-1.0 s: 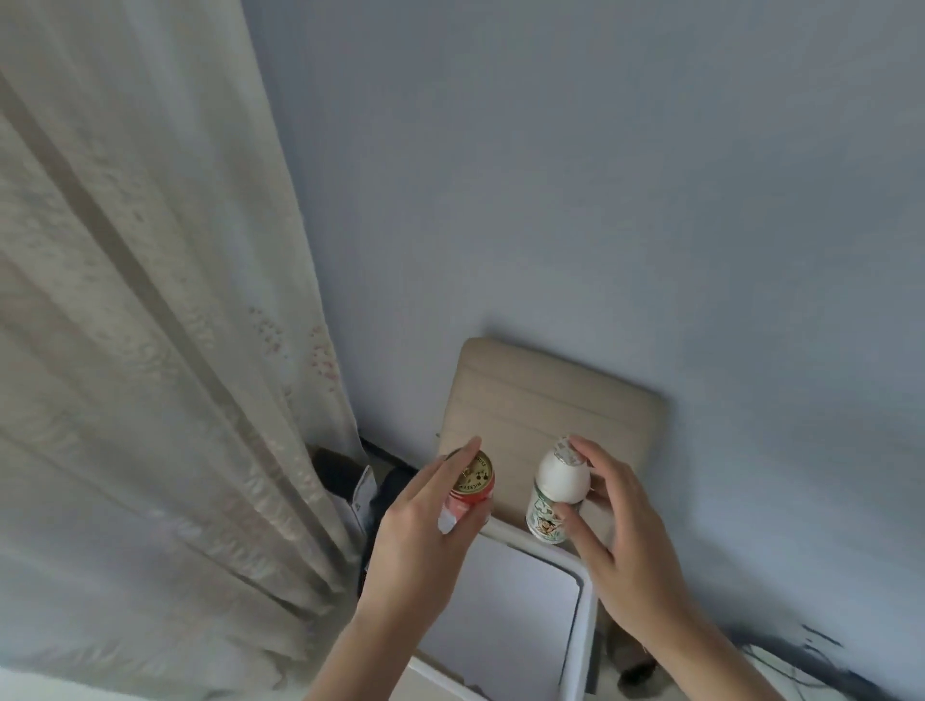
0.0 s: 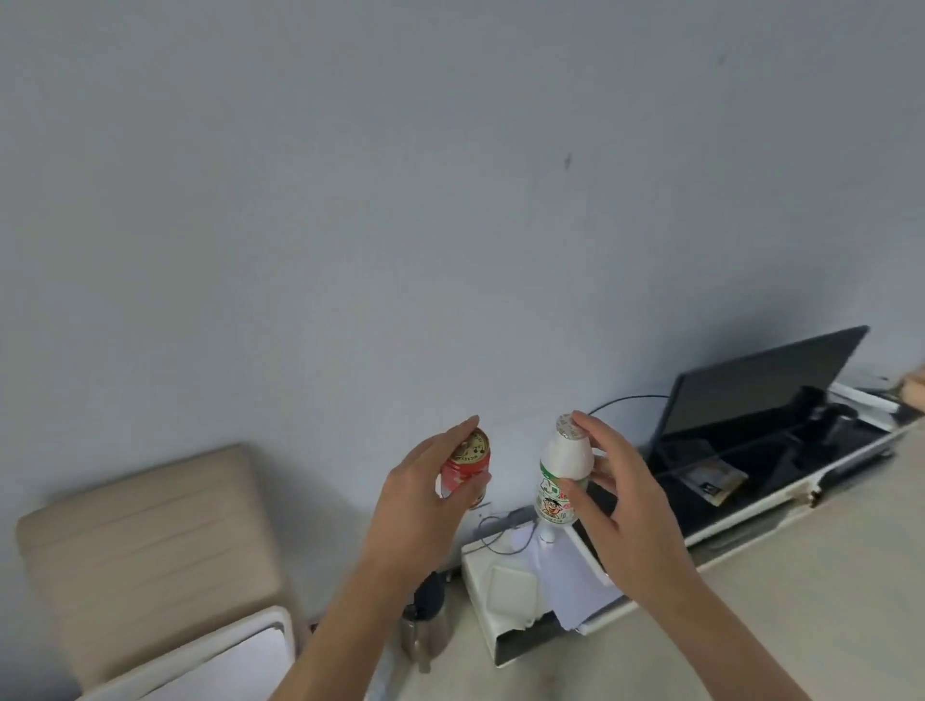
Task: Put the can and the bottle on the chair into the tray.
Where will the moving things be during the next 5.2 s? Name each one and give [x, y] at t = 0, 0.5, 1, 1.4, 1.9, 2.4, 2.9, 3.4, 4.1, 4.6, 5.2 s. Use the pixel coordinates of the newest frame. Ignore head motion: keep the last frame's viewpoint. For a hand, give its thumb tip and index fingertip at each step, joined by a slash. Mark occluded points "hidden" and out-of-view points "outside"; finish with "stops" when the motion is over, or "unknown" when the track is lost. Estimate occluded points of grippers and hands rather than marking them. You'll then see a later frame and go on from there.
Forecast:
red can with gold lid: [465, 458] outside outside outside hidden hidden hidden hidden hidden hidden hidden
small white bottle with green label: [564, 470] outside outside outside hidden hidden hidden hidden hidden hidden hidden
left hand: [482, 476]/[478, 419] outside outside outside unknown
right hand: [562, 485]/[573, 422] outside outside unknown

